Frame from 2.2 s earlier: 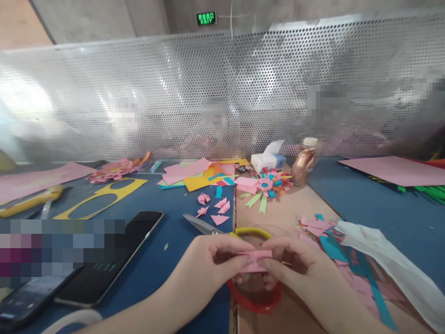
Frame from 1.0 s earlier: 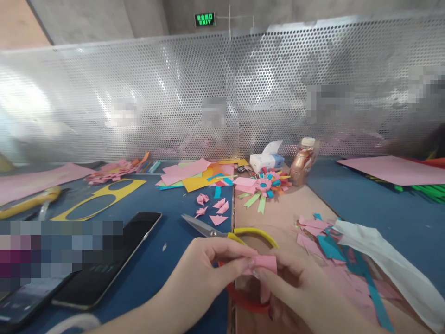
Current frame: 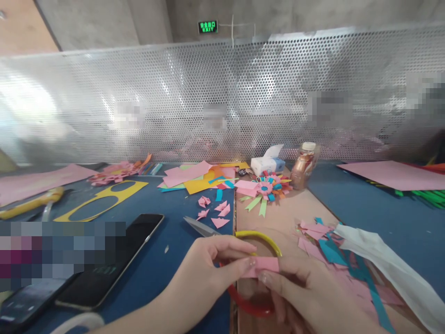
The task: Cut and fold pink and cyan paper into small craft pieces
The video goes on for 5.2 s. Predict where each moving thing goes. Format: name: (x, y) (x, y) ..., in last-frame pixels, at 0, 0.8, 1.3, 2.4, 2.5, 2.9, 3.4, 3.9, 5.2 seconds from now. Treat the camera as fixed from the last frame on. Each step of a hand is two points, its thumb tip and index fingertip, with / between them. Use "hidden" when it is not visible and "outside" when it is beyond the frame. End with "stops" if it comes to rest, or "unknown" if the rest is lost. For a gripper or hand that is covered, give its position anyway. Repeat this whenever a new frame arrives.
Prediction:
small pink paper square: (262, 266) (259, 271) (253, 262) (253, 259) (253, 259) (253, 257) (253, 255) (254, 258) (260, 245)
left hand: (255, 261)/(257, 251) (266, 278)/(256, 315) (258, 260)/(255, 301) (251, 256)/(240, 298) (249, 254)/(235, 294) (250, 250)/(233, 293) (248, 247)/(236, 283) (251, 252)/(240, 292) (213, 292)/(225, 251)
right hand: (256, 269)/(262, 300) (259, 269)/(254, 325) (258, 259)/(268, 301) (260, 258)/(270, 304) (261, 260)/(267, 300) (259, 261)/(267, 300) (263, 257)/(250, 284) (263, 257)/(271, 296) (266, 250)/(289, 291)

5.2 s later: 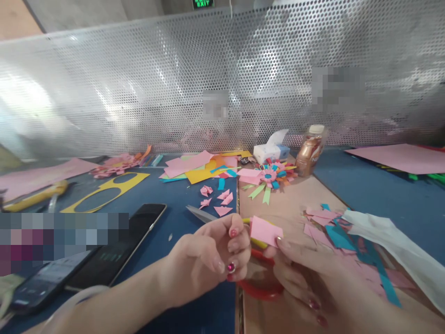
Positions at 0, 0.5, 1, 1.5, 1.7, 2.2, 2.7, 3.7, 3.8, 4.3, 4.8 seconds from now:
small pink paper square: (266, 232) (263, 249) (264, 281) (271, 268) (266, 270) (263, 259) (257, 254) (250, 254) (253, 254) (251, 254) (255, 248)
left hand: (217, 279)/(229, 238) (236, 219)/(243, 243) (262, 260)/(266, 271) (272, 271)/(262, 263) (263, 250)/(258, 257) (256, 235)/(257, 240) (261, 247)/(268, 257) (248, 230)/(265, 263) (258, 245)/(262, 263) (264, 258)/(261, 251) (255, 247)/(239, 243)
right hand: (272, 237)/(297, 277) (270, 245)/(283, 278) (271, 272)/(277, 309) (270, 255)/(270, 265) (272, 264)/(263, 256) (266, 255)/(268, 265) (269, 255)/(266, 262) (285, 279)/(256, 259) (284, 277)/(262, 263) (266, 262)/(271, 284) (271, 257)/(280, 282)

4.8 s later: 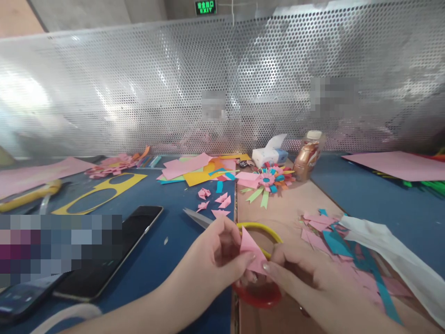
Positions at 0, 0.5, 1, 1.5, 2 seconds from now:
small pink paper square: (252, 253) (259, 268) (259, 269) (262, 270) (266, 263)
left hand: (252, 252)/(237, 248) (257, 260)/(254, 261) (256, 262)/(256, 266) (264, 290)/(263, 270) (262, 274)/(264, 271)
right hand: (268, 263)/(277, 289) (268, 267)/(266, 278) (269, 269)/(267, 279) (271, 268)/(280, 282) (277, 271)/(281, 275)

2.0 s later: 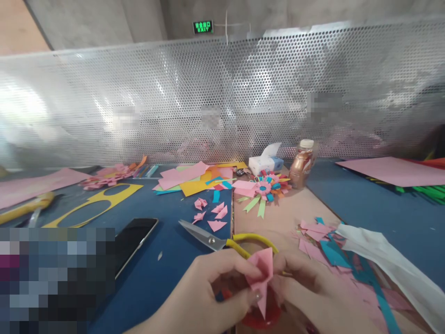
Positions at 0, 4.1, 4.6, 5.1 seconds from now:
small pink paper square: (261, 278) (261, 321) (260, 320) (265, 290)
left hand: (258, 290)/(260, 286) (264, 305)/(263, 306) (269, 307)/(259, 302) (256, 260)/(276, 290)

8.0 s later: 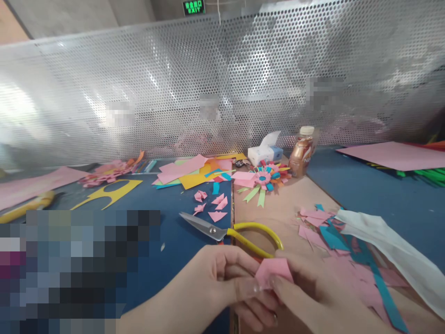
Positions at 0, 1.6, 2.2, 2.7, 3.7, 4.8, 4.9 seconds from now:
small pink paper square: (273, 273) (269, 301) (269, 299) (259, 262) stops
left hand: (267, 280)/(272, 285) (264, 287)/(258, 292) (268, 292)/(259, 292) (254, 254)/(254, 264) (253, 256)/(256, 259) (250, 257)/(254, 261) (251, 259)/(254, 262)

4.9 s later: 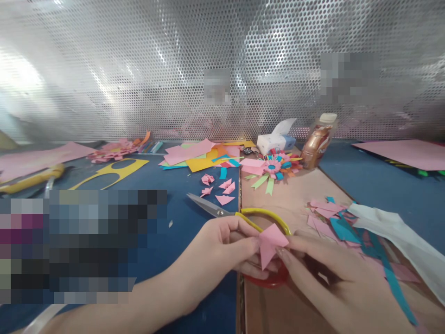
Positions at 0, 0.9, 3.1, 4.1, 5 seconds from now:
small pink paper square: (271, 243) (269, 247) (268, 247) (268, 248) (289, 304)
left hand: (264, 242)/(267, 246) (266, 242)/(267, 248) (267, 234)/(267, 242) (268, 242)/(265, 222) (288, 291)/(277, 268)
right hand: (284, 251)/(274, 257) (287, 257)/(283, 277) (293, 292)/(275, 267) (273, 252)/(281, 276) (279, 271)/(302, 317)

